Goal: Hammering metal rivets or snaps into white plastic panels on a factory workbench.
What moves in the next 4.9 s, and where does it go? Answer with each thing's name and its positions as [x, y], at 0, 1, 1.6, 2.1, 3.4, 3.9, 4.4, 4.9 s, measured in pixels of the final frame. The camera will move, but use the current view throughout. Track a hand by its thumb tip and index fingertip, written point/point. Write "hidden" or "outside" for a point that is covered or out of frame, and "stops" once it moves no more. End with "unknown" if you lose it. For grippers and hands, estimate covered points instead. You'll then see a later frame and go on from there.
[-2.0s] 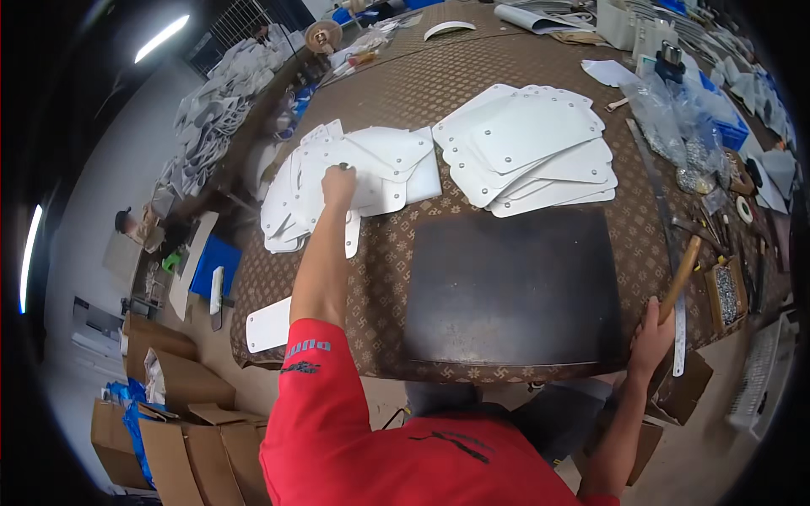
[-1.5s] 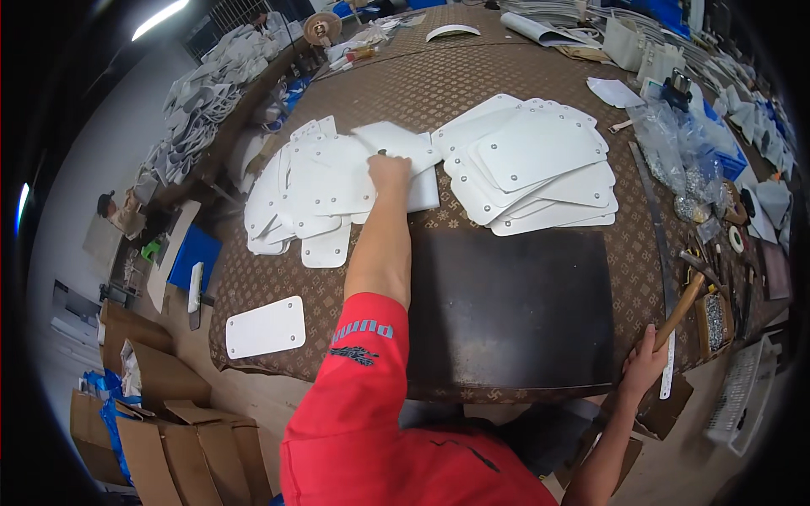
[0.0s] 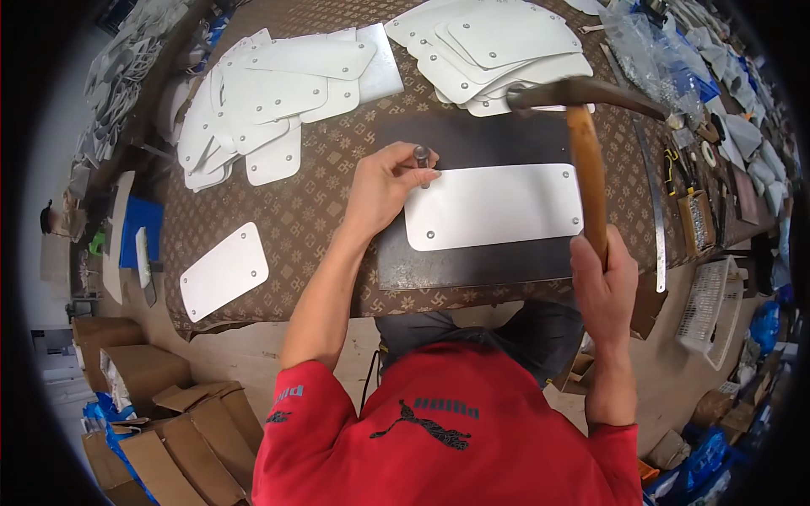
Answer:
wooden-handled hammer: [586, 158] [654, 191] [547, 219] [737, 254] [776, 280] [669, 257] [673, 211] [656, 192]
metal rivet punch: [423, 157] [424, 208] [442, 205] [572, 158] [583, 203] [563, 188] [483, 174] [400, 166]
left hand: [432, 176]/[433, 162] [431, 226]/[435, 213] [445, 225]/[444, 212] [580, 168]/[581, 158] [584, 220]/[586, 210] [569, 195]/[566, 184] [415, 201]/[401, 160] [426, 185]/[413, 160]
right hand: [579, 237]/[579, 249] [630, 270]/[625, 289] [563, 307]/[574, 315] [690, 311]/[681, 316] [740, 319]/[724, 324] [645, 305]/[641, 324] [650, 239]/[644, 257] [636, 220]/[631, 235]

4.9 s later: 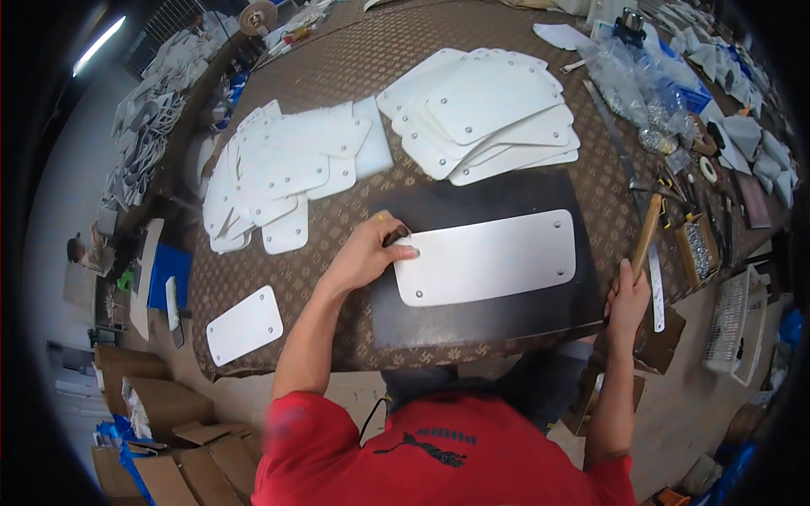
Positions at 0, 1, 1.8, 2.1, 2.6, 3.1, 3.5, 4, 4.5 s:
wooden-handled hammer: [648, 228] [646, 224] [647, 229] [648, 259] [689, 284] [537, 248] [711, 384] [606, 286] [684, 303]
metal rivet punch: [394, 237] hidden [403, 239] [376, 236] [402, 230] [390, 251] [385, 267] [440, 265] [548, 244]
white riveted panel: [486, 258] [480, 155] stops
white riveted panel: [319, 133] [299, 123] [473, 280] stops
left hand: [417, 252]/[405, 230] [315, 145]/[299, 138] [416, 249]/[417, 236] [382, 237]/[382, 225] [409, 247]/[408, 235] [400, 261]/[399, 249] [388, 281]/[390, 279] [443, 279]/[442, 268] [554, 252]/[556, 242]
right hand: [629, 261]/[625, 277] [621, 256]/[617, 270] [624, 267]/[622, 282] [614, 307]/[613, 323] [597, 332]/[593, 330] [532, 331]/[539, 336] [646, 391]/[606, 381] [583, 362]/[585, 364] [651, 366]/[646, 373]

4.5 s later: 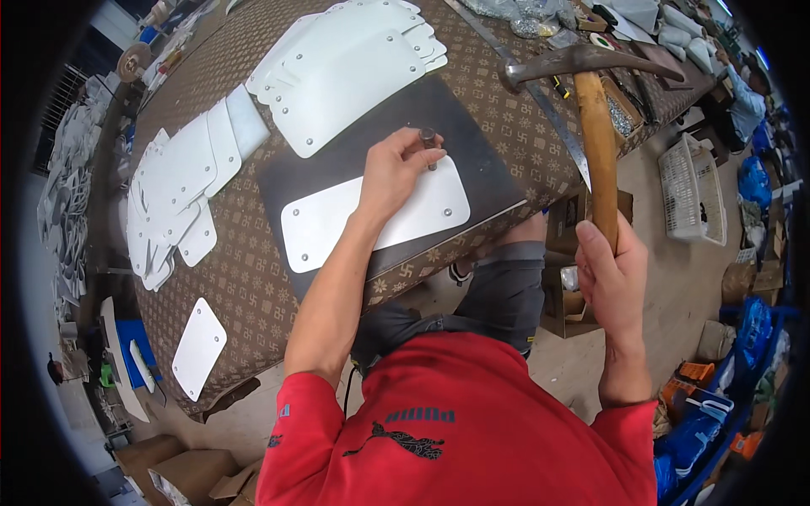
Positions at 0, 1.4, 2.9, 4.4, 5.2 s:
wooden-handled hammer: [597, 139] [540, 180] [539, 102] [542, 98] [474, 93]
metal rivet punch: [429, 145] [458, 185] hidden [200, 190] [276, 202]
white riveted panel: [373, 213] [373, 213] [345, 80] [330, 74] [330, 74]
white riveted panel: hidden hidden hidden [247, 163] [364, 215]
left hand: [439, 150]/[438, 141] [456, 197]/[446, 194] [350, 111]/[356, 84] [217, 180]/[214, 180] [281, 201]/[277, 191]
right hand: [590, 219]/[590, 230] [551, 248]/[559, 259] [526, 142]/[530, 156] [531, 134]/[536, 145] [493, 157]/[498, 181]

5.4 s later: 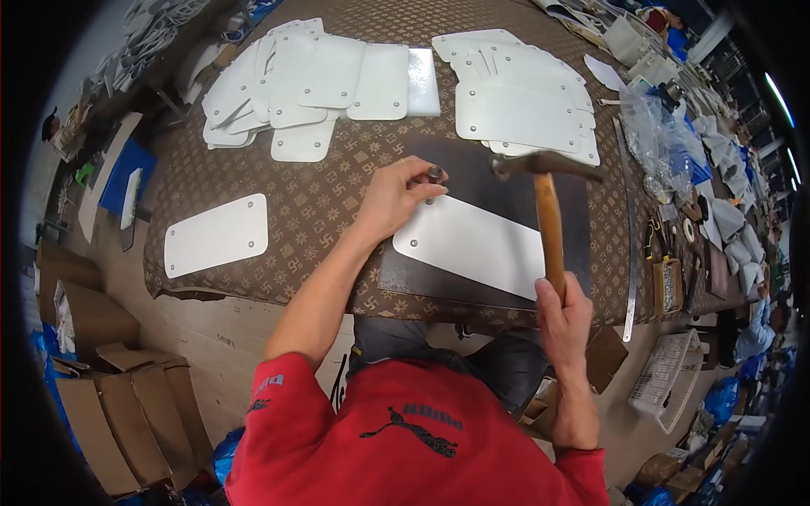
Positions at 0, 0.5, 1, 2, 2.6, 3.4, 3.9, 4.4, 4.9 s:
wooden-handled hammer: [549, 218] [525, 206] [557, 244] [584, 250] [722, 311] [688, 322] [636, 315] [633, 239] [634, 250]
metal rivet punch: [434, 178] [458, 185] [418, 214] [437, 220] [557, 235] [554, 272] [560, 258] [428, 199] [419, 84]
white riveted panel: [473, 247] [473, 247] [473, 247] [473, 247] [473, 247] [473, 247] [473, 247] [480, 249] [535, 123]
left hand: [439, 193]/[439, 182] [452, 202]/[451, 191] [423, 221]/[426, 212] [438, 235]/[437, 226] [560, 243]/[561, 236] [550, 284]/[555, 276] [564, 277]/[555, 268] [426, 231]/[434, 191] [431, 90]/[413, 72]
right hand: [553, 281]/[553, 294] [534, 270]/[538, 280] [537, 316]/[540, 322] [553, 317]/[552, 326] [675, 360]/[663, 366] [644, 378]/[638, 384] [609, 358]/[605, 374] [611, 267]/[606, 280] [608, 269]/[600, 278]

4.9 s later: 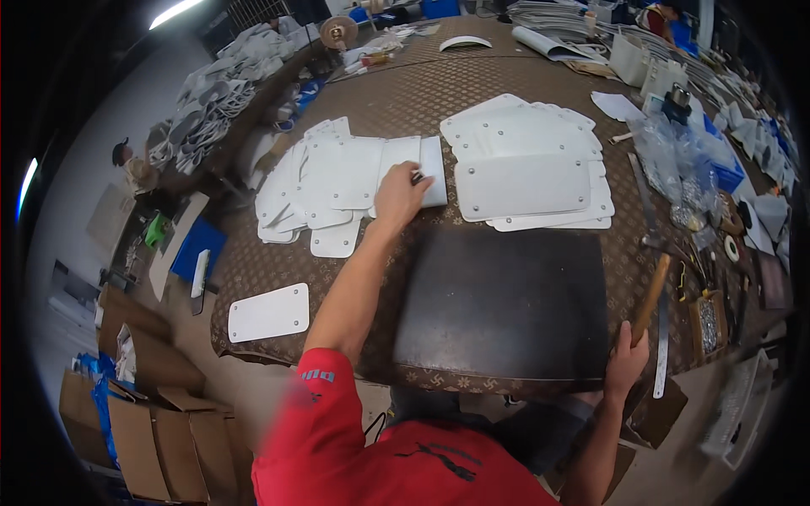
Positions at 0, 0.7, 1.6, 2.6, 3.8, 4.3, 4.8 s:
wooden-handled hammer: [653, 291] [650, 290] [664, 293] [496, 278] [683, 313] hidden [671, 340]
metal rivet punch: [416, 177] [318, 201] hidden [456, 261] [526, 261] [575, 260] [573, 290]
white riveted panel: [357, 172] [334, 173] [505, 303] stops
left hand: [426, 181]/[410, 167] [335, 205]/[321, 198] [425, 252]/[425, 244] [461, 274]/[459, 266] [533, 268]/[535, 259] [575, 276]/[575, 269] [580, 298]/[581, 289]
right hand: [626, 318]/[621, 330] [627, 319]/[622, 331] [640, 328]/[633, 345] [508, 325]/[523, 331] [637, 383]/[628, 404] unknown

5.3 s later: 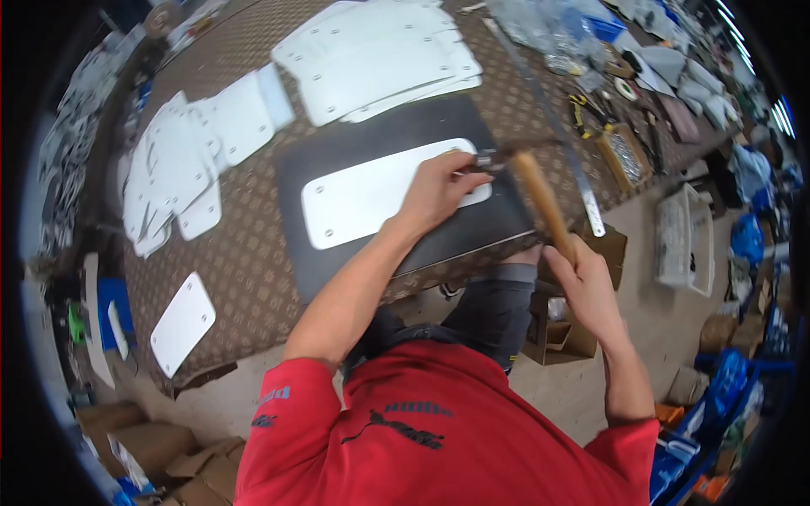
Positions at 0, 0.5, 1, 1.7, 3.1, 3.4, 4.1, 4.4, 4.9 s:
wooden-handled hammer: [540, 196] [572, 151] [564, 136] [560, 140] hidden [406, 154] [406, 217] [554, 158] [743, 161]
metal rivet punch: [478, 166] [331, 180] [296, 93] [231, 134] [331, 166] [332, 164] [344, 220] [361, 166] [458, 128]
white riveted panel: [392, 192] [398, 191] [380, 76] stops
white riveted panel: [243, 118] [243, 118] [243, 118] [250, 108] [408, 191] stops
left hand: [483, 176]/[479, 171] [350, 197]/[333, 175] [314, 102]/[298, 94] [250, 135]/[233, 132] [338, 185]/[335, 177] [342, 186]/[339, 178] [352, 233]/[349, 223] [375, 175]/[373, 167] [466, 135]/[465, 130]
right hand: [554, 251]/[560, 262] [559, 194]/[562, 211] [545, 171]/[546, 185] [541, 172]/[541, 185] [524, 162]/[508, 167] [441, 236]/[461, 245] [476, 261]/[491, 267] [539, 253]/[548, 263] [685, 228]/[674, 233]

